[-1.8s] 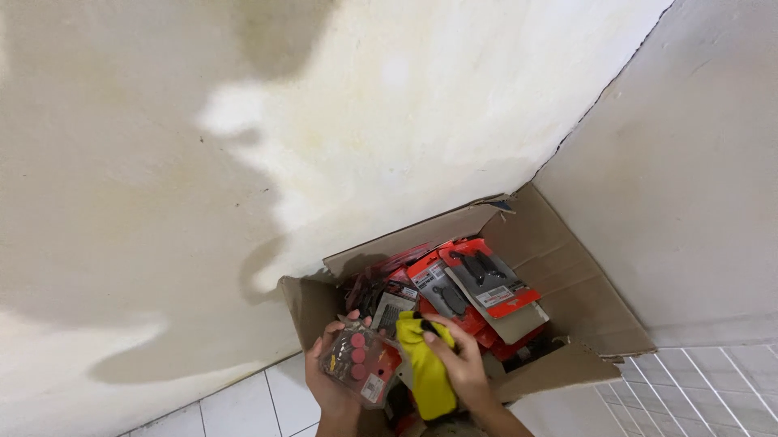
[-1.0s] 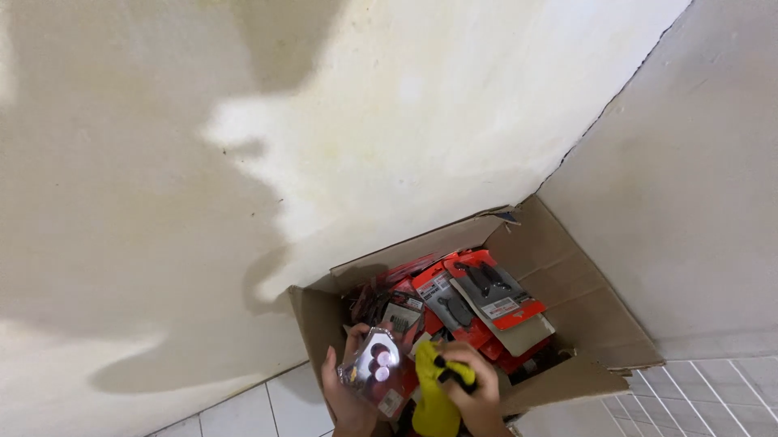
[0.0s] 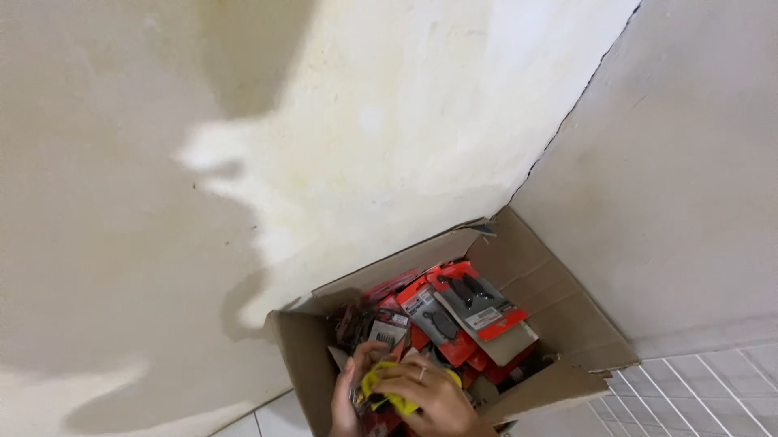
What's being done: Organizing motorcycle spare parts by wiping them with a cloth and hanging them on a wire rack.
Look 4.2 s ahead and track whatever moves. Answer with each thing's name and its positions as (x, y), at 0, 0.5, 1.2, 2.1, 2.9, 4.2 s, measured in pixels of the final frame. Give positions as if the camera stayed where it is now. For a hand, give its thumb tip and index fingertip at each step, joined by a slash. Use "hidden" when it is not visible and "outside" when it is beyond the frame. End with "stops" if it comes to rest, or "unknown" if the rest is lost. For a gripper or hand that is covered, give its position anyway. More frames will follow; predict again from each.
clear blister pack of red rollers: (368, 391) (376, 416) (352, 373) (358, 372) (343, 373) (358, 394)
yellow cloth with black trim: (399, 386) (379, 393) (357, 423) (378, 401) (347, 421) (380, 398)
left hand: (347, 358)/(382, 347) (345, 354)/(383, 340) (304, 382)/(328, 345) (329, 386)/(348, 329) (313, 396)/(311, 360) (335, 402)/(349, 352)
right hand: (396, 403)/(381, 381) (383, 409)/(371, 390) outside/(365, 416) (380, 415)/(371, 384) (339, 431)/(337, 396) (384, 406)/(375, 375)

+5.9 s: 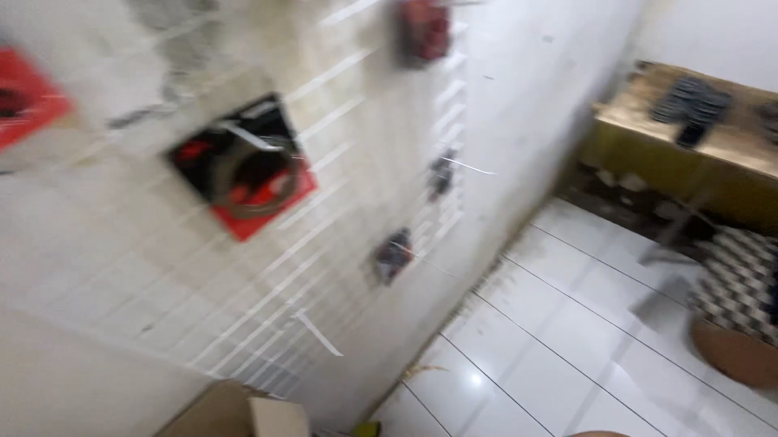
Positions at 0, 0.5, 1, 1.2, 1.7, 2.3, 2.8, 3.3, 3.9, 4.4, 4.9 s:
clear blister pack of red rollers: hidden hidden (598, 224) (551, 129) (496, 7) (451, 25) (438, 21) hidden hidden hidden hidden

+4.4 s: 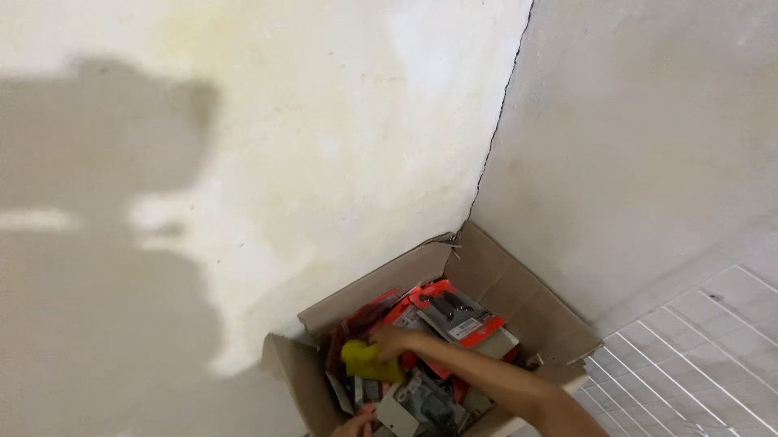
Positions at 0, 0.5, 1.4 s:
yellow cloth with black trim: (370, 361) (358, 327) (334, 333)
right hand: (376, 364)/(372, 345) (383, 383)/(376, 333) (383, 388)/(382, 380)

